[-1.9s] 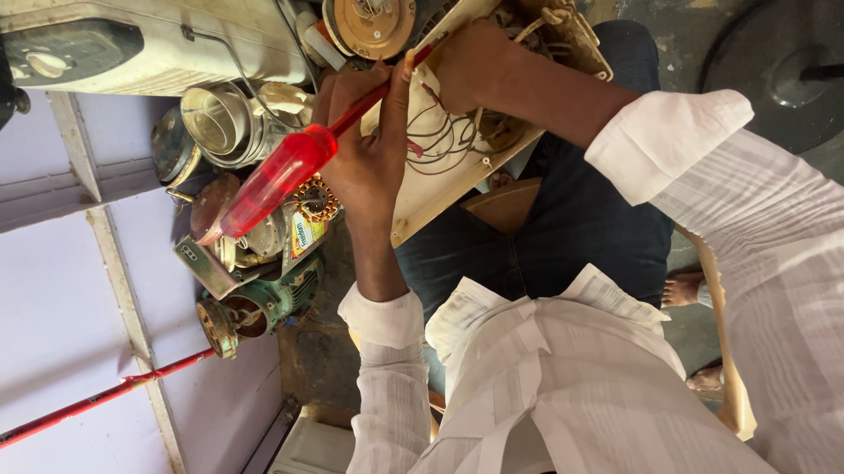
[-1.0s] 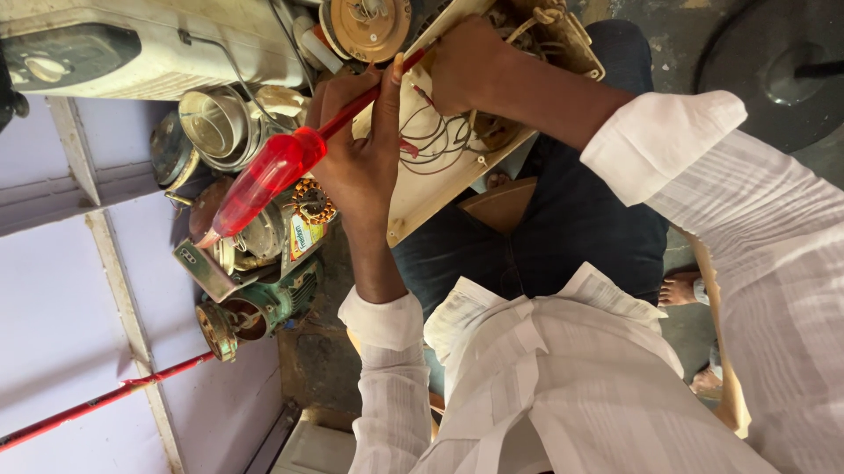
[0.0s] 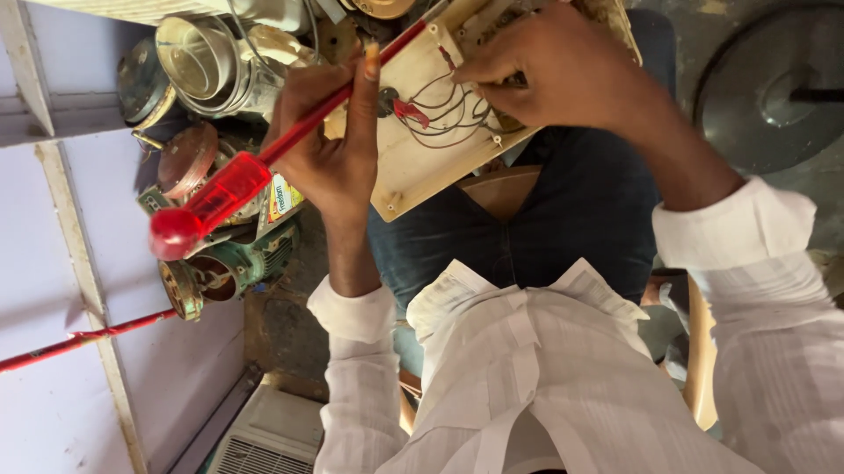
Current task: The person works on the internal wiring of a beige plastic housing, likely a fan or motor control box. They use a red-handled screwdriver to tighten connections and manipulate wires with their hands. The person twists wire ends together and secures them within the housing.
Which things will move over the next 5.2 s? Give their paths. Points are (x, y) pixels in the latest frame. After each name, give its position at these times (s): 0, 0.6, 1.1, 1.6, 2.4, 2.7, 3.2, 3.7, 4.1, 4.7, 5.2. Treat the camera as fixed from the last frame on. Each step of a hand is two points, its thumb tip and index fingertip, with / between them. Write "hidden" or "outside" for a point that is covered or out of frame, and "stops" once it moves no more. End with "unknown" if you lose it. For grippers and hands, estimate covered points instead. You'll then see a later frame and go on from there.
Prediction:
red T-handle screwdriver: (253, 171) (273, 179) (284, 170) (301, 163) (327, 180) (331, 183) (332, 184) (335, 185) (336, 196) (342, 186) (363, 178)
beige plastic fan housing with motor and wires: (462, 92) (467, 103) (460, 83) (443, 72) (443, 62) (445, 59) (449, 47) (456, 66) (466, 87) (463, 92) (470, 82)
left hand: (369, 62)/(348, 73) (373, 107)/(360, 117) (368, 93)/(356, 103) (374, 81)/(357, 87) (404, 99)/(380, 99) (409, 105)/(383, 103) (417, 112)/(385, 104) (412, 110)/(387, 105) (408, 112)/(384, 110) (404, 105)/(383, 106) (411, 106)/(391, 104)
right hand: (487, 95)/(459, 76) (481, 116)/(478, 103) (541, 29)/(546, 21) (552, 13)/(549, 5) outside outside outside (481, 19)/(491, 15) (487, 36)/(507, 35) (484, 26)/(517, 27) (495, 34)/(520, 31)

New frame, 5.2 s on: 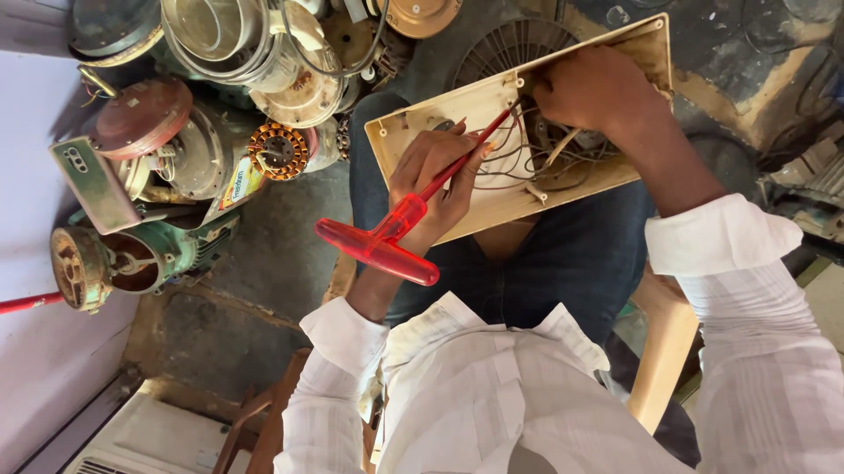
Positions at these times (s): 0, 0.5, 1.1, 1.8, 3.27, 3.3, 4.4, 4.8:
red T-handle screwdriver: (410, 211) (414, 205) (409, 201) (386, 193) (495, 103) (511, 103) (513, 111) (485, 122)
left hand: (484, 149)/(468, 143) (485, 148)/(470, 142) (482, 140)/(470, 137) (474, 129)/(459, 131) (519, 112)/(540, 71) (524, 111)/(547, 63) (561, 82)/(571, 59) (538, 87)/(551, 73)
right hand: (544, 91)/(563, 95) (538, 84)/(561, 91) (540, 78)/(549, 87) (525, 161)/(505, 144) (724, 76)/(715, 52) (717, 73)/(710, 50) (634, 125)/(632, 86) (625, 125)/(620, 87)

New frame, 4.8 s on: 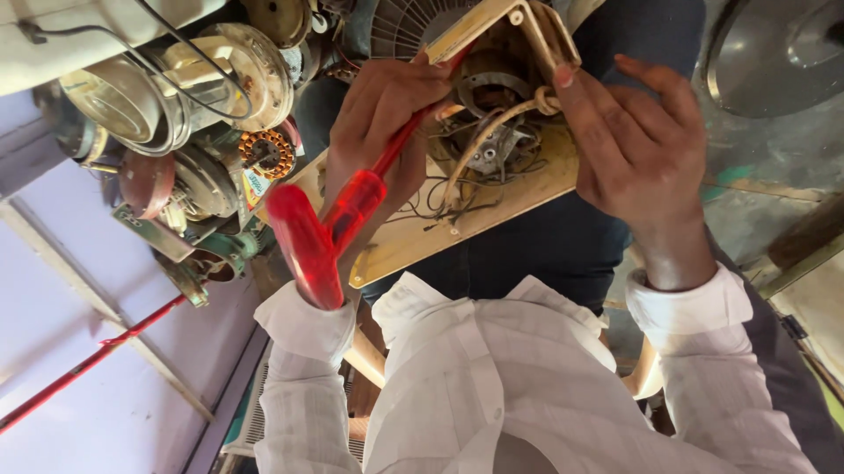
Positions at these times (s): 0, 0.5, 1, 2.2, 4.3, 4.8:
red T-handle screwdriver: (361, 195) (345, 174) (316, 181) (370, 172) (476, 241) (468, 206)
beige plastic fan housing with motor and wires: (442, 165) (419, 184) (446, 176) (414, 185) hidden hidden
left hand: (438, 99)/(438, 90) (414, 104)/(415, 94) (425, 92)/(423, 86) (455, 114)/(443, 91) unknown
right hand: (597, 102)/(564, 64) (589, 118)/(554, 77) (592, 137)/(576, 89) (570, 121)/(561, 83) (522, 278)/(524, 263) (532, 340)/(531, 301)

